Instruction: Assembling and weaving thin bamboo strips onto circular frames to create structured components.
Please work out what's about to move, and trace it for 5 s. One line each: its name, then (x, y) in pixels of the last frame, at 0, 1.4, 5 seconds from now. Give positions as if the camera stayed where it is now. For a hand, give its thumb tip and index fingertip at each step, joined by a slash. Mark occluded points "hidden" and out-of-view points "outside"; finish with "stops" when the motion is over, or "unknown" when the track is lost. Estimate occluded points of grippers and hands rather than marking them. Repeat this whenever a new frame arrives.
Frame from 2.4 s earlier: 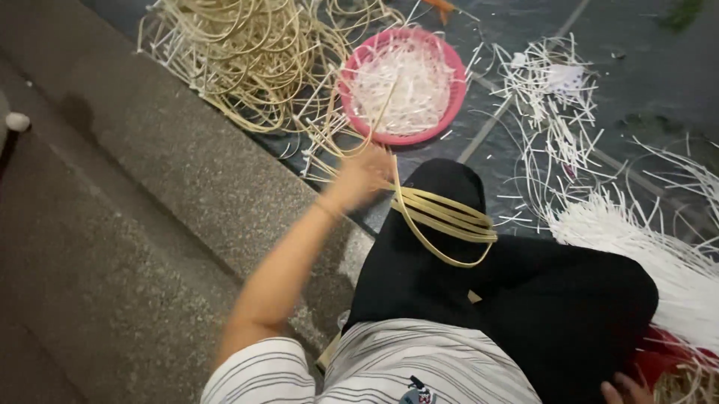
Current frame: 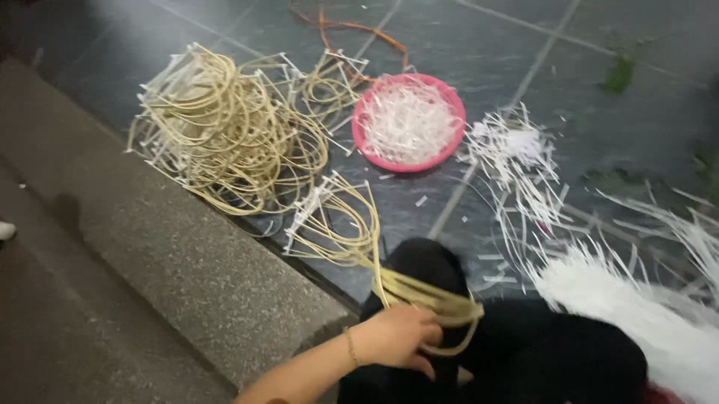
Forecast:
long curved bamboo strip: (433, 349) (334, 396) hidden
left hand: (428, 372)/(428, 344) (438, 315)/(450, 277) unknown
right hand: (564, 375)/(562, 398) outside (575, 305)/(560, 302)

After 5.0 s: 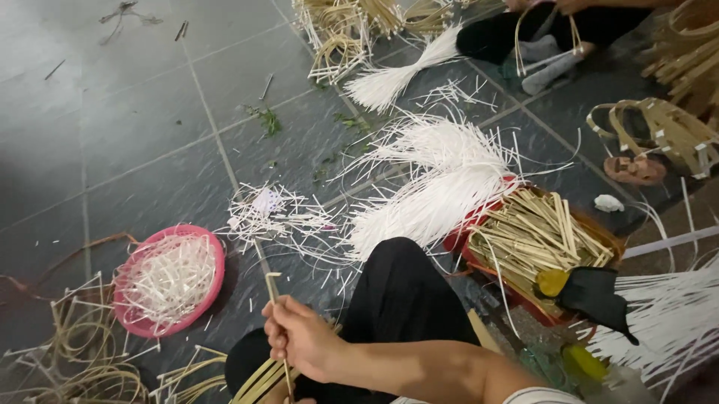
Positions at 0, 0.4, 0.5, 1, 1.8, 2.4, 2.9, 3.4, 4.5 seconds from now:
short bamboo stick with bent ends: (280, 337) (285, 344) (291, 342) (355, 339) outside outside outside outside outside
right hand: (277, 307)/(269, 316) (291, 319)/(282, 327) (305, 310)/(294, 317) (357, 312)/(348, 321) (317, 400)/outside outside (317, 390)/(318, 389) (325, 387)/(320, 394) (546, 377)/(540, 375)

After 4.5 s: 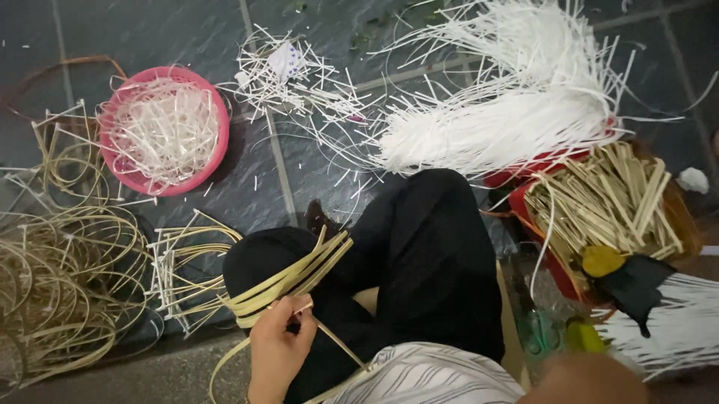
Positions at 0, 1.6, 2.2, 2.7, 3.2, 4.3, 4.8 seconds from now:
long curved bamboo strip: (212, 382) hidden hidden hidden outside outside outside
short bamboo stick with bent ends: (336, 339) hidden hidden (328, 296) (341, 322) (341, 329) (341, 327)
white plastic binding strip: hidden hidden hidden (508, 139) (401, 216) (344, 235) (340, 242)
right hand: (590, 355)/(581, 347) (314, 141)/(306, 128) (422, 120)/(430, 116) outside (382, 252)/(375, 236) (338, 262)/(335, 258) (346, 267)/(339, 270)

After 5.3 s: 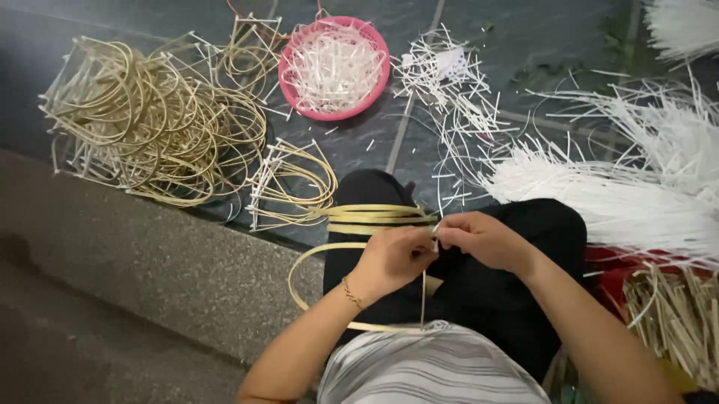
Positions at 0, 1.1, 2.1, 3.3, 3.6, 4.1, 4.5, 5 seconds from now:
long curved bamboo strip: (290, 281) (293, 268) (282, 286) (302, 319) (302, 324) (269, 296) (286, 281) (290, 272)
short bamboo stick with bent ends: (425, 283) (414, 286) (416, 290) (410, 282) (410, 286) (406, 281) (415, 288) (409, 286)
white plastic binding strip: (438, 220) (411, 222) (444, 228) (408, 278) (463, 250) (434, 231) (392, 215) (444, 256)
left hand: (431, 256)/(430, 248) (410, 248)/(417, 243) (410, 263)/(414, 254) (401, 249)/(405, 244) (401, 254)/(410, 248) (405, 252)/(401, 245) (407, 263)/(404, 258) (391, 253)/(395, 245)
right hand: (442, 233)/(444, 246) (415, 251)/(418, 260) (422, 270)/(419, 271) (418, 255)/(421, 247) (491, 229)/(493, 231) (445, 250)/(443, 267) (392, 226)/(399, 234) (414, 277)/(406, 270)

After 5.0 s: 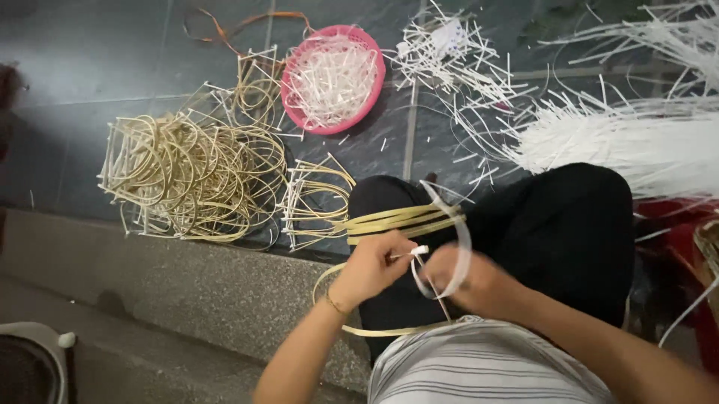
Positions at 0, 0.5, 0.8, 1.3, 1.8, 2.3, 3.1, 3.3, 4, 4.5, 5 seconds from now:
long curved bamboo strip: (316, 294) (317, 311) (317, 363) (327, 355) (333, 348) (326, 324) (335, 322) (332, 330) (351, 320) (351, 317) (361, 319)
short bamboo stick with bent ends: (434, 288) (440, 288) (423, 259) (425, 238) (464, 238) (409, 203) (459, 267) (474, 274) (488, 288) (494, 296) (492, 288)
white plastic binding strip: (463, 252) (480, 218) (453, 170) (468, 219) (445, 249) (509, 237) (421, 235) (528, 286) (434, 235) (443, 226) (452, 227)
left hand: (410, 258)/(413, 250) (420, 256)/(418, 247) (382, 225)/(381, 230) (389, 226)/(401, 224) (402, 242)/(394, 235) (359, 212)/(349, 215) (402, 253)/(396, 246) (402, 257)/(400, 251) (421, 278)/(418, 271) (428, 284)/(422, 279) (432, 276)/(431, 274)
right hand: (433, 280)/(425, 274) (524, 171)/(507, 172) (568, 164)/(554, 156) (442, 241)/(426, 243) (420, 281)/(412, 276) (662, 244)/(662, 252) (428, 235)/(436, 239) (423, 298)/(417, 307) (442, 240)/(436, 254) (456, 234)/(449, 241) (467, 247)/(449, 233)

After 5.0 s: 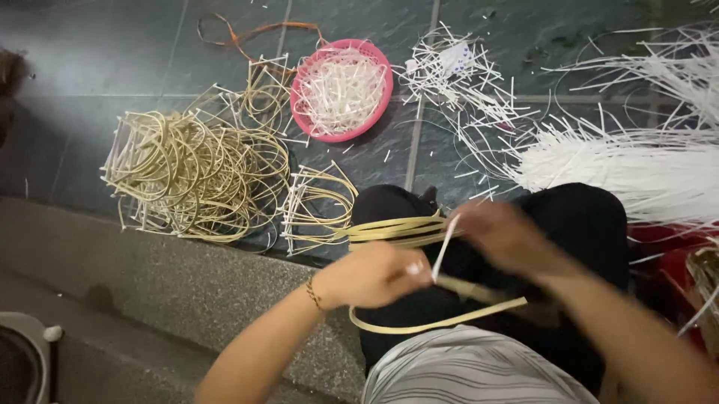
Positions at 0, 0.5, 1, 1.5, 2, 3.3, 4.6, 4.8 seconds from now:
long curved bamboo strip: (354, 320) (325, 337) (334, 324) (332, 332) (331, 337) (333, 336) (341, 335) (338, 339)
short bamboo stick with bent ends: (485, 295) (458, 273) (438, 263) (451, 275) (457, 301) (461, 303) (472, 301) (464, 273)
white plastic binding strip: (448, 233) (448, 251) (433, 281) (523, 295) (429, 266) (531, 281) (442, 249) (436, 295)
left hand: (426, 281)/(426, 279) (417, 268)/(413, 266) (408, 262)/(402, 259) (407, 277)/(398, 267) (411, 297)/(402, 285) (421, 301)/(414, 283) (425, 288)/(417, 283) (424, 273)/(411, 270)
right hand: (463, 254)/(446, 240) (457, 261)/(466, 274) (453, 282)/(448, 291) (433, 305)/(416, 291) (435, 267)/(447, 279) (434, 271)/(442, 280) (448, 253)/(444, 261) (457, 313)/(442, 308)

